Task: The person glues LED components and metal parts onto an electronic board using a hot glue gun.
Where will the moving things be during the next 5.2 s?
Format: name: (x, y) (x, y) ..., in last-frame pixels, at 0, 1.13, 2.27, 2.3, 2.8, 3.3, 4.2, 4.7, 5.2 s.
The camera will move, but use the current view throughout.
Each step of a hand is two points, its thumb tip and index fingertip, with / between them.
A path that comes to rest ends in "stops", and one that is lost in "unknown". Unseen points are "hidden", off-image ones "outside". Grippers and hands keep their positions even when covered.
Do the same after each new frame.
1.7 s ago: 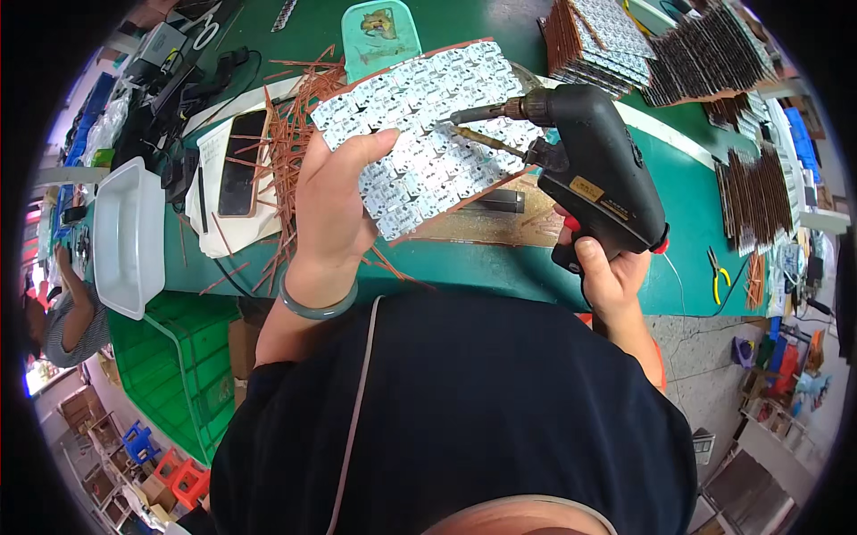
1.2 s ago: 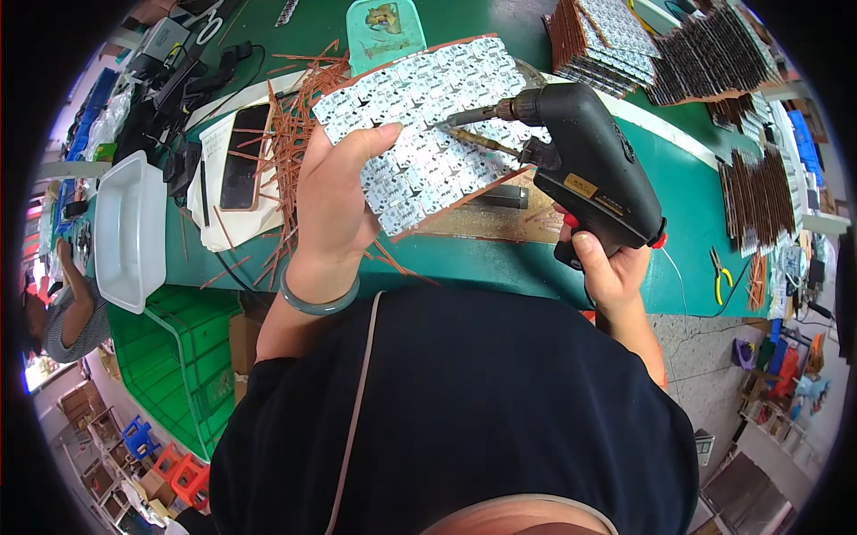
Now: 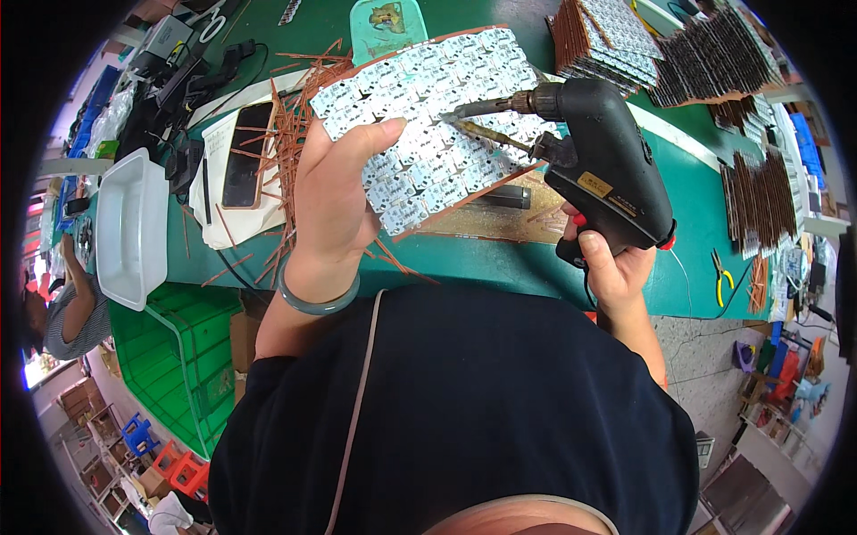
white circuit board panel: (431, 128) (407, 115) (423, 120) (425, 122) (457, 141) (451, 143) (424, 127) stops
black soldering gun with red trigger: (609, 163) (638, 128) (592, 125) (592, 125) (600, 122) (600, 128) (603, 155) (587, 161) (589, 159)
left hand: (392, 124)/(397, 80) (355, 112)/(371, 68) (276, 88)/(367, 57) (275, 88)/(368, 57) (295, 87)/(404, 65) (395, 127)/(411, 92) (374, 112)/(396, 79) stops
right hand: (584, 235)/(601, 178) (642, 157)/(624, 144) (618, 150)/(630, 160) (621, 150)/(635, 159) (582, 188)/(575, 133) (595, 170)/(622, 166) (586, 228)/(608, 174) (564, 233)/(589, 182) (565, 233)/(584, 181)

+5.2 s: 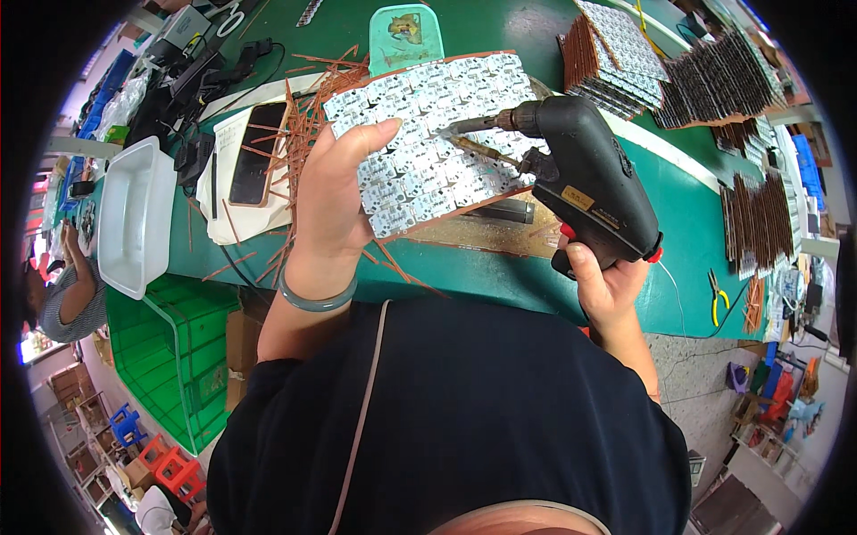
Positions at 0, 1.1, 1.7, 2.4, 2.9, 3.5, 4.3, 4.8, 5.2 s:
white circuit board panel: (434, 140) (459, 166) (456, 166) (453, 162) (446, 150) (440, 147) (447, 147) stops
black soldering gun with red trigger: (593, 177) (609, 162) (607, 162) (613, 158) (643, 156) (669, 168) (654, 191) stops
left hand: (390, 124)/(411, 90) (414, 147)/(424, 109) (412, 146)/(422, 108) (412, 144)/(419, 109) (370, 138)/(389, 99) (362, 131)/(386, 94) (373, 139)/(402, 96) (372, 134)/(413, 88) (373, 134)/(410, 91)
right hand: (566, 248)/(587, 198) (580, 238)/(608, 185) (570, 238)/(604, 182) (587, 229)/(599, 195) (639, 186)/(630, 179) (662, 195)/(645, 177) (629, 248)/(637, 206) stops

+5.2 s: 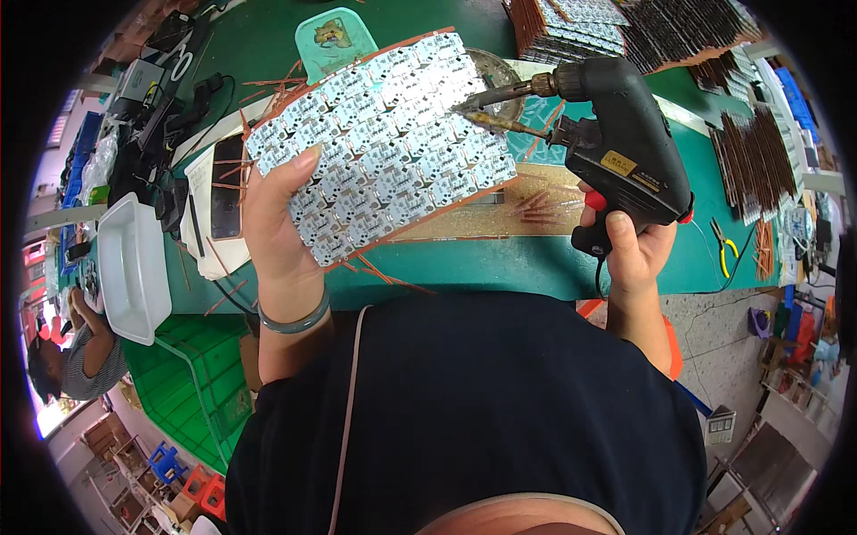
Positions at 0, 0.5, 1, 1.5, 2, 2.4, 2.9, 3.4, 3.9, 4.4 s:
white circuit board panel: (386, 144) (375, 142) (357, 144) (354, 136) (358, 136) (361, 137) (365, 139) (365, 137) (366, 139) (374, 146)
black soldering gun with red trigger: (631, 146) (649, 128) (565, 106) (610, 119) (605, 116) (608, 117) (610, 117) (639, 121) (638, 121) (572, 97)
left hand: (301, 158)/(335, 102) (301, 158)/(324, 104) (278, 169)/(297, 118) (291, 161)/(291, 111) unknown
right hand: (611, 213)/(614, 167) (655, 191)/(621, 165) (566, 148)/(578, 126) (603, 192)/(594, 152) (601, 188)/(588, 152) (602, 187)/(589, 152) (609, 185)/(596, 148) (634, 193)/(624, 155) (641, 182)/(611, 153) (585, 129)/(572, 132)

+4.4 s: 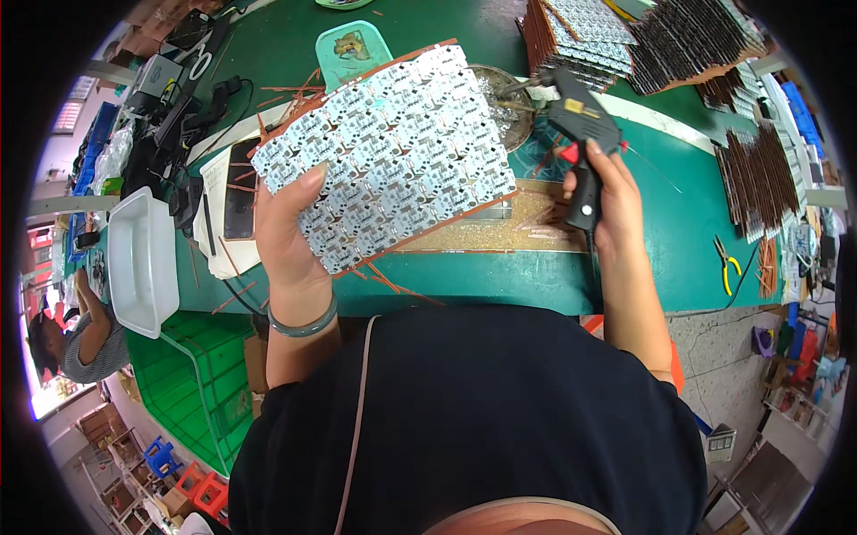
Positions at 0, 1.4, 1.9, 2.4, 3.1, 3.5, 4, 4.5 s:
white circuit board panel: (390, 156) (385, 155) (406, 167) (485, 203) (464, 135) (451, 174) (455, 189) (458, 189)
left hand: (306, 175)/(320, 121) (221, 150)/(314, 91) (237, 159)/(354, 103) (439, 235)/(471, 250) (443, 188)/(441, 154) (411, 194)/(412, 177) (399, 203)/(389, 208) (403, 206)/(403, 192)
right hand: (592, 146)/(579, 149) (572, 153)/(557, 127) (516, 194)/(500, 163) (569, 159)/(515, 139) (462, 217)/(499, 116) (496, 188)/(495, 160) (507, 199)/(508, 182) (510, 198)/(521, 178)

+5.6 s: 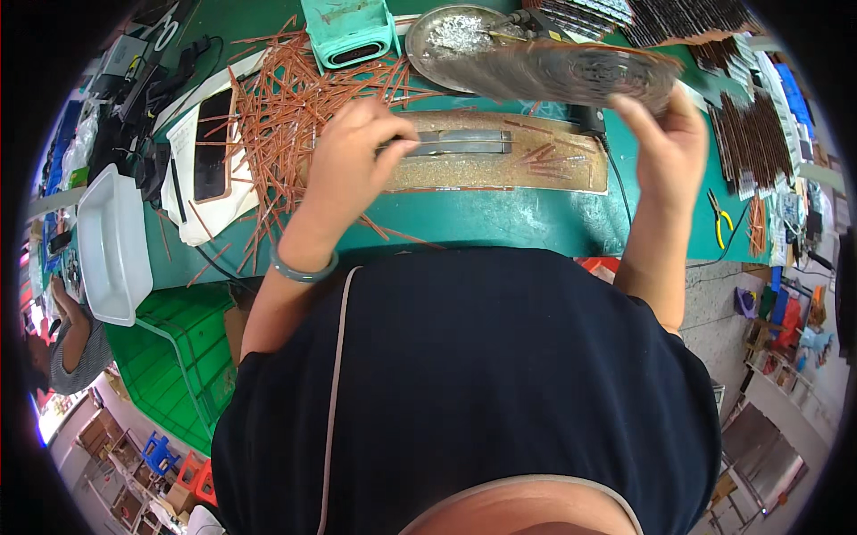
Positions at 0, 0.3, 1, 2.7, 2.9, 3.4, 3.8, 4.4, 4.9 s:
white circuit board panel: (569, 74) (604, 103) (464, 111) (471, 104) (480, 128) (461, 137) (448, 128) (442, 147) (486, 206)
left hand: (411, 148)/(407, 137) (283, 142)/(278, 127) (396, 133)/(391, 121) (327, 66)/(377, 54) (350, 74)/(419, 76) (375, 77)/(423, 74) (400, 79)/(426, 74) (413, 98)/(445, 93) (473, 230)/(469, 167)
right hand: (618, 102)/(627, 73) (620, 92)/(638, 54) (519, 126)/(524, 101) (537, 99)/(531, 62) (532, 110)/(510, 88) (494, 121)/(476, 89) (481, 97)/(457, 90) (457, 135)/(452, 119) (513, 224)/(504, 181)

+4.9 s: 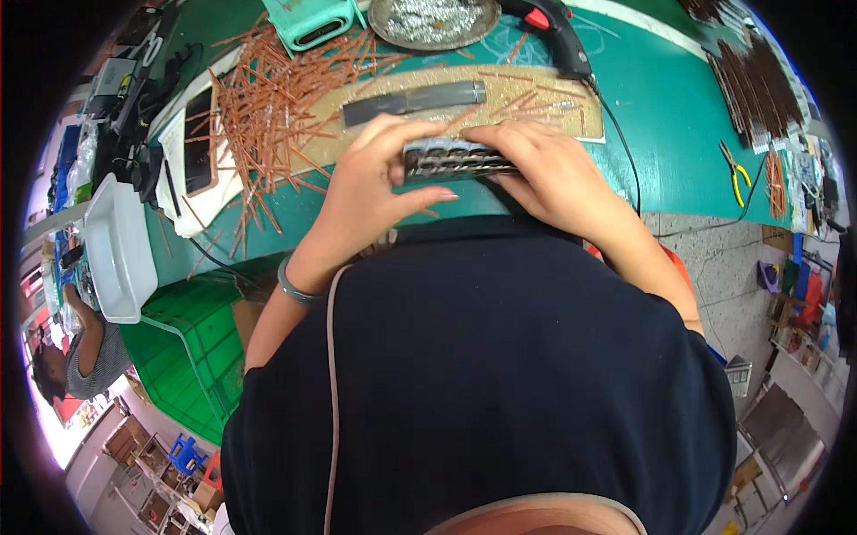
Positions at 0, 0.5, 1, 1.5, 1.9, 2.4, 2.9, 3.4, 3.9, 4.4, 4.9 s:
white circuit board panel: (458, 160) (461, 176) (460, 182) (460, 159) (445, 134) (433, 125) outside outside hidden outside outside
left hand: (446, 188)/(433, 123) (436, 204)/(436, 158) (445, 207)/(442, 155) (436, 134)/(470, 165) (414, 109)/(475, 148) (400, 98)/(466, 131) (299, 87)/(320, 66) (315, 105)/(322, 86) (322, 115)/(326, 91) (320, 108)/(324, 90) (336, 106)/(337, 90)
right hand: (493, 178)/(472, 131) (508, 198)/(497, 152) (507, 194)/(495, 160) (524, 107)/(488, 109) (503, 74)/(468, 83) (486, 56)/(443, 56) outside unknown

